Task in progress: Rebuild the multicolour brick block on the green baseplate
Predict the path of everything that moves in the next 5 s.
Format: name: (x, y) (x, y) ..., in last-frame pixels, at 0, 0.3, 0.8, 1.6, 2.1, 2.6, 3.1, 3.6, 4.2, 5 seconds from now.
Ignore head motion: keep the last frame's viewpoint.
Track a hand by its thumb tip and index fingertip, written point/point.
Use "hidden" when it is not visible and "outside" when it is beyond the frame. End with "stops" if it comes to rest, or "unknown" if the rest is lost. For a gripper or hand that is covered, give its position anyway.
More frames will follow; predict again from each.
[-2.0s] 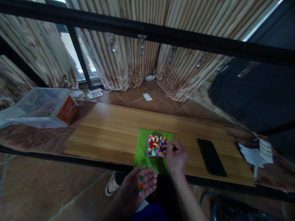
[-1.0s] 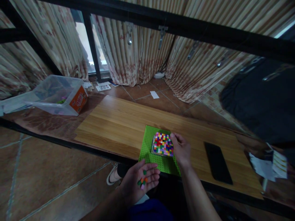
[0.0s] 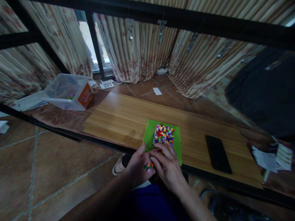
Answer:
small orange brick: (152, 165) (152, 167) hidden hidden (143, 152) (144, 153) (146, 154) hidden hidden hidden
small pink brick: (148, 171) (149, 172) hidden hidden (139, 157) (139, 160) (141, 162) (140, 166) (140, 164) (139, 161)
handful of small coloured bricks: (148, 166) (149, 168) (144, 163) (140, 157) (139, 154) (139, 156) (141, 159) (139, 163) (139, 162) (139, 159)
left hand: (147, 142)/(163, 145) (147, 144)/(162, 147) (147, 143)/(157, 148) (143, 139)/(151, 143) (136, 136)/(149, 138) (135, 136)/(150, 139) (138, 138)/(153, 141) (139, 142)/(152, 146) (139, 142)/(152, 146) (137, 139)/(150, 141)
right hand: (154, 158)/(150, 154) (154, 162)/(150, 162) (165, 133)/(163, 132) (163, 130)/(164, 128) (165, 131)/(165, 130) (150, 155)/(144, 150) (150, 154)/(145, 153) (163, 131)/(161, 131) (163, 132)/(160, 131) (165, 133)/(161, 129)

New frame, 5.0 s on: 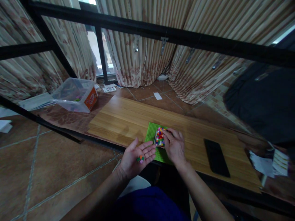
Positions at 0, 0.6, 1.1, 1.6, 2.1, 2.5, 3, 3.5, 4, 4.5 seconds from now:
small pink brick: (141, 161) (147, 162) (164, 152) (178, 144) (174, 134) hidden hidden hidden hidden hidden
handful of small coloured bricks: (141, 159) (143, 158) hidden hidden hidden hidden hidden hidden (147, 172) (144, 164)
left hand: (140, 140)/(152, 142) (142, 138)/(157, 141) (146, 145)/(156, 148) (149, 159)/(153, 163) (151, 171)/(152, 174) (150, 171)/(153, 174) (149, 169)/(152, 174) (150, 170)/(153, 174) (150, 159)/(157, 165) (147, 144)/(159, 148)
right hand: (166, 136)/(162, 131) (148, 164)/(145, 159) (150, 166)/(146, 166) (179, 146)/(175, 144) (176, 136)/(173, 134) (176, 136)/(174, 133) (177, 134)/(174, 133) (176, 133)/(173, 134) (180, 134)/(176, 135) (153, 161)/(147, 155)

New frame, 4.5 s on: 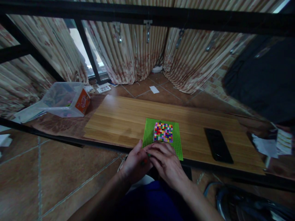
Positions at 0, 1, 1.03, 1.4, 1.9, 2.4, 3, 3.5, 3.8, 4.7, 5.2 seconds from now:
handful of small coloured bricks: (143, 163) hidden hidden hidden hidden hidden (142, 141) (141, 140) (143, 144) hidden hidden
left hand: (145, 142)/(158, 145) (154, 136)/(152, 142) (154, 135)/(153, 142) (152, 128)/(155, 128) (155, 129)/(159, 128) (156, 129)/(160, 128) (136, 125)/(148, 127) (136, 125)/(149, 126) (142, 131)/(148, 133) (155, 133)/(159, 126) (155, 134)/(158, 126)
right hand: (152, 159)/(145, 154) (155, 141)/(152, 138) (155, 140)/(152, 138) (159, 128)/(157, 126) (161, 126)/(160, 125) (159, 125)/(158, 125) (156, 133)/(154, 132) (144, 144)/(143, 144) (152, 138)/(149, 138) (157, 127)/(153, 127) (157, 124)/(157, 123)

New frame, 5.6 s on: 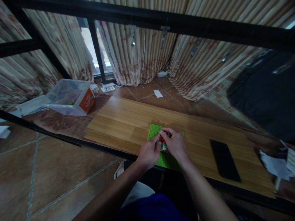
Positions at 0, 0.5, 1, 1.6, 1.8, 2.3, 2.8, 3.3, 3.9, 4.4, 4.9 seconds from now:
left hand: (161, 143)/(162, 134) (161, 143)/(164, 138) (154, 142)/(158, 143) (159, 145)/(170, 151) (159, 144)/(166, 146) (146, 140)/(148, 141) (143, 139)/(144, 136) (143, 139)/(145, 137) unknown
right hand: (161, 131)/(161, 131) (161, 131)/(160, 131) (168, 149)/(163, 146) (160, 166)/(155, 166) (170, 155)/(165, 153) (180, 143)/(175, 141) (174, 138)/(171, 137) (173, 138)/(170, 137) (170, 137)/(169, 135) (176, 138)/(175, 135) (219, 175)/(213, 170)

